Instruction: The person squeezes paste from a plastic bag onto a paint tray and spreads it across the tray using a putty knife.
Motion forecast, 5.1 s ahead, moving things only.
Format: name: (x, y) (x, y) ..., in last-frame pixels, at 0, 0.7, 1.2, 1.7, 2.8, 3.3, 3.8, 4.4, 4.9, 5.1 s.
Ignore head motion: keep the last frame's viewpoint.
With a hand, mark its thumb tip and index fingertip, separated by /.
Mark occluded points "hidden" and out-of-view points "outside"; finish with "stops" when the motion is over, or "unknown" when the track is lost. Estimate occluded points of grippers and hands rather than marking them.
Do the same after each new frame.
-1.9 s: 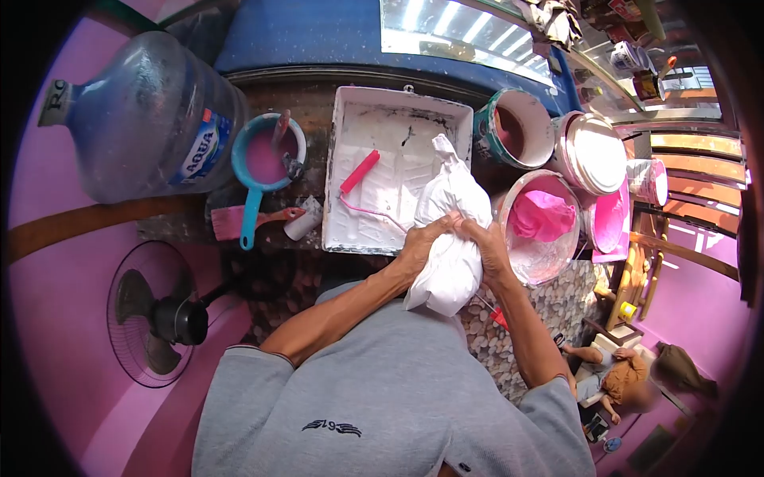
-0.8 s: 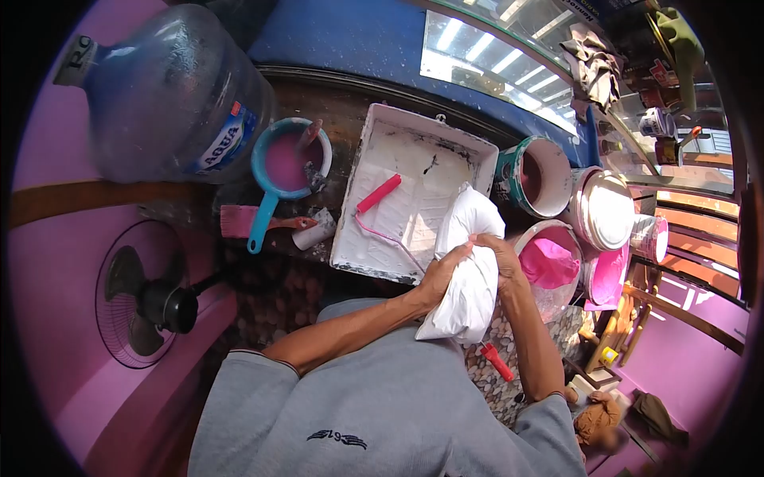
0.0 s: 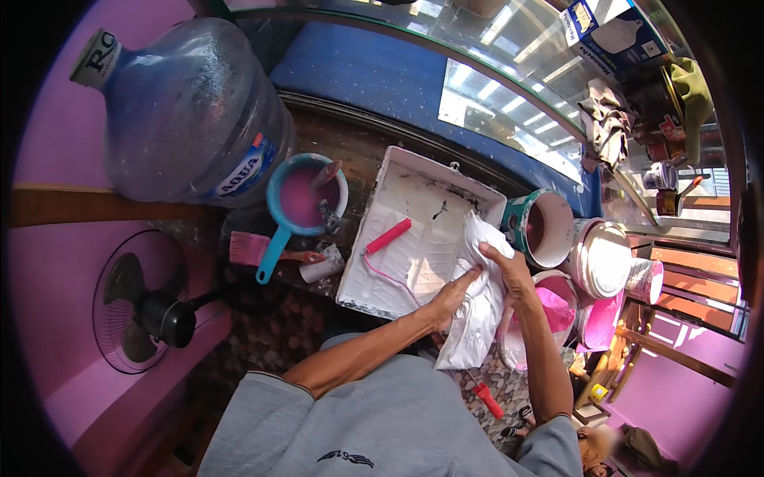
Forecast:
white plastic bag of paste: (480, 290) (481, 277) (480, 270) (481, 266) (483, 265) (477, 264) (466, 254) (469, 251) (463, 243) (457, 235)
left hand: (478, 266)/(494, 272) (489, 264)/(493, 270) (487, 256)/(492, 263) (494, 251)/(499, 259) (510, 273)/(498, 272) (501, 263)/(489, 270) (483, 238)/(475, 250) (489, 240)/(476, 253) (484, 241)/(471, 253) (477, 228)/(466, 248)
right hand: (482, 249)/(485, 244) (475, 249)/(474, 247) (476, 242)/(472, 236) (478, 218)/(477, 229) (473, 246)/(488, 232) (463, 221)/(467, 214) (441, 201)/(444, 193) (450, 217)/(454, 188) (439, 207)/(449, 194) (433, 194)/(445, 188)

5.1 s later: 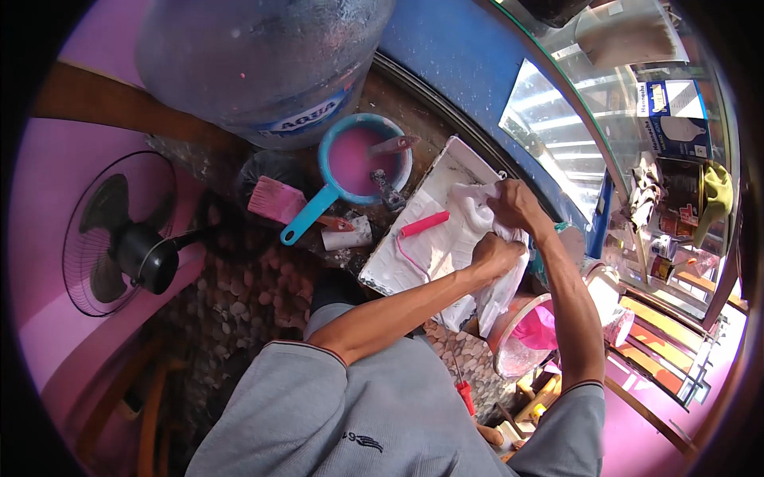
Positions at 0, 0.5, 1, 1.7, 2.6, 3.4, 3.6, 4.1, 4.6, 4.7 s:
white plastic bag of paste: (503, 244) (502, 252) (515, 268) (517, 287) (518, 294) (506, 304) (503, 307) (503, 318) (510, 314) (510, 313)
left hand: (526, 245)/(508, 259) (522, 236)/(511, 254) (530, 254)/(526, 255) (540, 284)/(529, 282) (519, 319)/(503, 290) (514, 323)/(511, 307) (509, 321)/(507, 313) (508, 327)/(507, 325) (516, 328)/(519, 326) (517, 328)/(520, 326)
right hand: (489, 199)/(499, 196) (485, 182)/(498, 185) (508, 202)/(518, 206) (517, 265)/(533, 238) (526, 281)/(518, 276) (530, 262)/(522, 260) (526, 263)/(518, 261) (519, 269)/(507, 262) (508, 268)/(505, 263) (508, 267)/(505, 263)

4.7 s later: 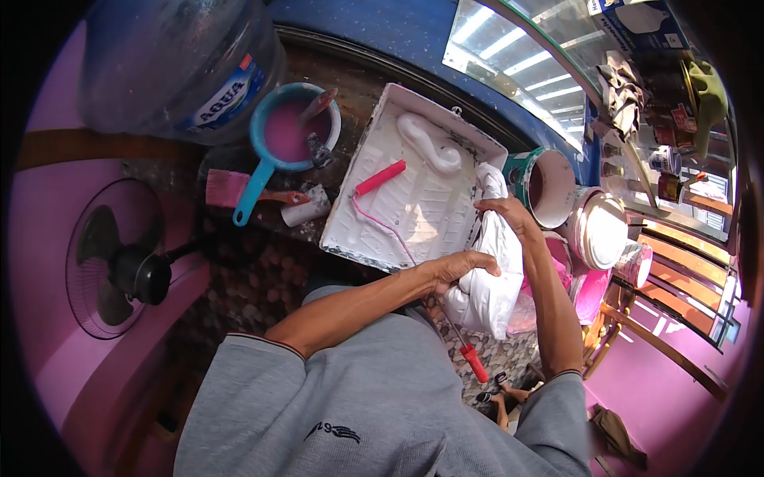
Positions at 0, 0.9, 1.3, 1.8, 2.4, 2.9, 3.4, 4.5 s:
white plastic bag of paste: (491, 258) (495, 247) (494, 245) (494, 244) (497, 243) (500, 240) (497, 237) (459, 243)
left hand: (497, 273)/(505, 272) (505, 263)/(508, 268) (505, 262)/(507, 267) (505, 262)/(505, 264) (505, 259)/(508, 264) (512, 255)/(511, 258) (507, 252)/(504, 255) (475, 247)/(474, 227)
right hand: (479, 206)/(478, 203) (487, 175)/(492, 192) (490, 170)/(485, 175) (488, 169)/(489, 182) (480, 172)/(488, 177) (494, 164)/(506, 156) (493, 157)/(498, 157) (472, 218)/(460, 218)

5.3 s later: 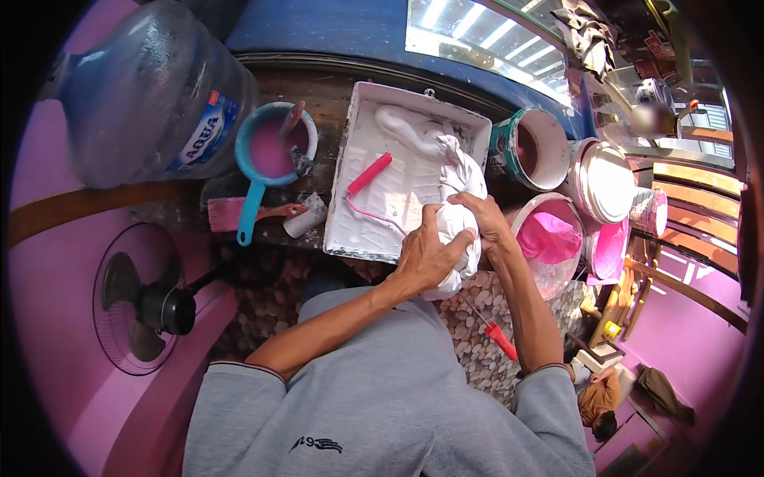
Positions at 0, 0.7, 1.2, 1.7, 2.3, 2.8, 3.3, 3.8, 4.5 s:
white plastic bag of paste: (457, 217) (451, 231) (449, 219) (443, 212) (440, 207) (440, 205) (445, 207) (434, 209) (435, 207)
left hand: (466, 234)/(434, 209) (470, 184)/(474, 199) (475, 168)/(484, 178) (454, 153)/(462, 169) (446, 138)/(456, 161) (434, 137)/(444, 156) (420, 139)/(444, 145) (428, 152)/(435, 154) (432, 138)/(443, 149)
right hand: (454, 197)/(450, 203) (466, 199)/(449, 196) (468, 187)/(448, 188) (456, 175)/(436, 179) (449, 170)/(427, 175) (442, 167)/(429, 172) (449, 173)/(433, 179) (434, 171)/(421, 176) (438, 169)/(426, 179)

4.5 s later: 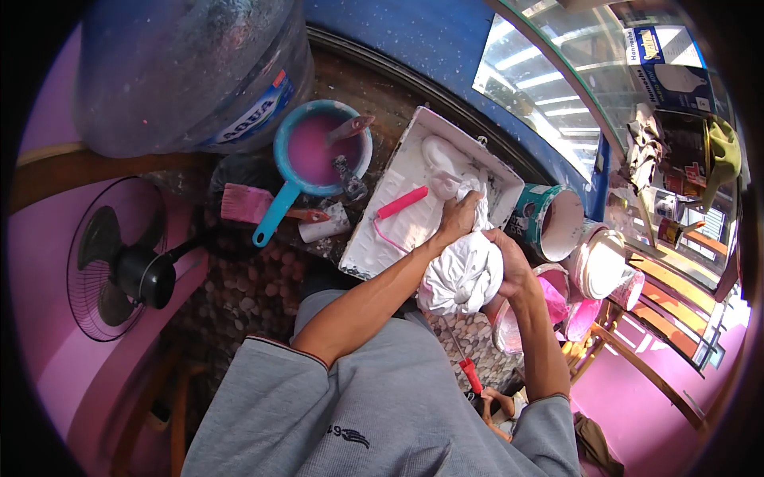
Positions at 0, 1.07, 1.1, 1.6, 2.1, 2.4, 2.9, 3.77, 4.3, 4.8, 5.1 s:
white plastic bag of paste: (463, 260) (495, 259) (494, 261) (381, 305) (92, 307) (80, 220) (150, 137) (158, 150) (156, 152) (152, 144) (150, 142)
putty knife with dark handle: (350, 178) (350, 178) (350, 178) (350, 178) (350, 178) (350, 178) (350, 178) (346, 175) (358, 194) (387, 226) (398, 217)
left hand: (477, 191)/(480, 202) (526, 231)/(521, 229) (527, 235)/(525, 228) (330, 401)/(357, 370) (36, 320)/(33, 293) (37, 218)/(36, 204) (116, 132)/(115, 123) (113, 116)/(120, 106) (117, 134)/(121, 125) (120, 142)/(117, 133) (120, 140)/(120, 135)
right hand: (482, 232)/(467, 235) (502, 287)/(492, 279) (501, 290)/(491, 280) (340, 396)/(338, 366) (309, 360)/(312, 326) (381, 329)/(383, 316) (359, 303)/(366, 286) (339, 189)/(357, 177) (370, 225)/(384, 203) (411, 268)/(419, 255) (402, 267)/(411, 255)

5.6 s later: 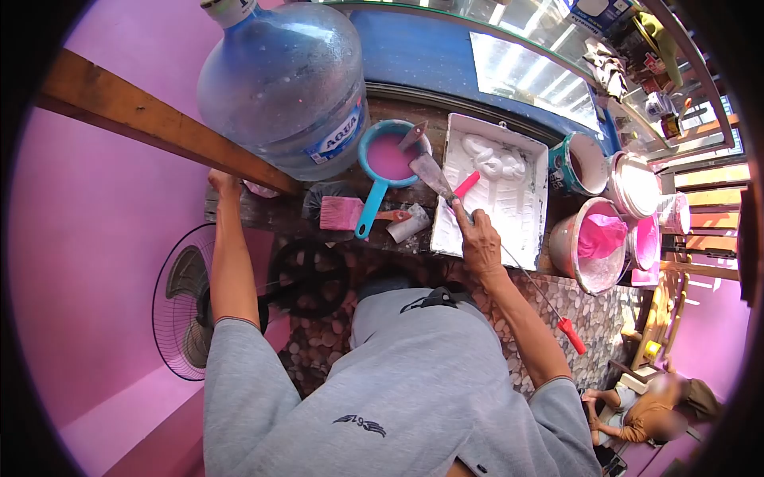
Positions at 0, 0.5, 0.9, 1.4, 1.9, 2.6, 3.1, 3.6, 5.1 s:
white plastic bag of paste: (254, 188) (257, 190) (271, 192) stops
putty knife with dark handle: (442, 187) (517, 210) (541, 197) (542, 184) (553, 190) (536, 196) (548, 175) (544, 174) (537, 189)
pink paint roller with red handle: (466, 186) (466, 186) (466, 186) (466, 186) (466, 186) (466, 186) (466, 186) (466, 186) (451, 198)
left hand: (227, 156)/(225, 155) (220, 176)/(224, 174) (343, 246)/(340, 247) (554, 226)/(520, 210) (627, 196)/(586, 171) (440, 256)/(426, 241) (439, 254)/(430, 241) (456, 238)/(452, 227) (495, 245)/(494, 243)
right hand: (471, 232)/(459, 201) (522, 233)/(527, 215) (546, 219)/(550, 207) (554, 197)/(553, 191) (555, 201)/(558, 193) (540, 206)/(537, 209) (553, 192)/(554, 189) (551, 191)/(547, 187) (548, 209)/(544, 200)

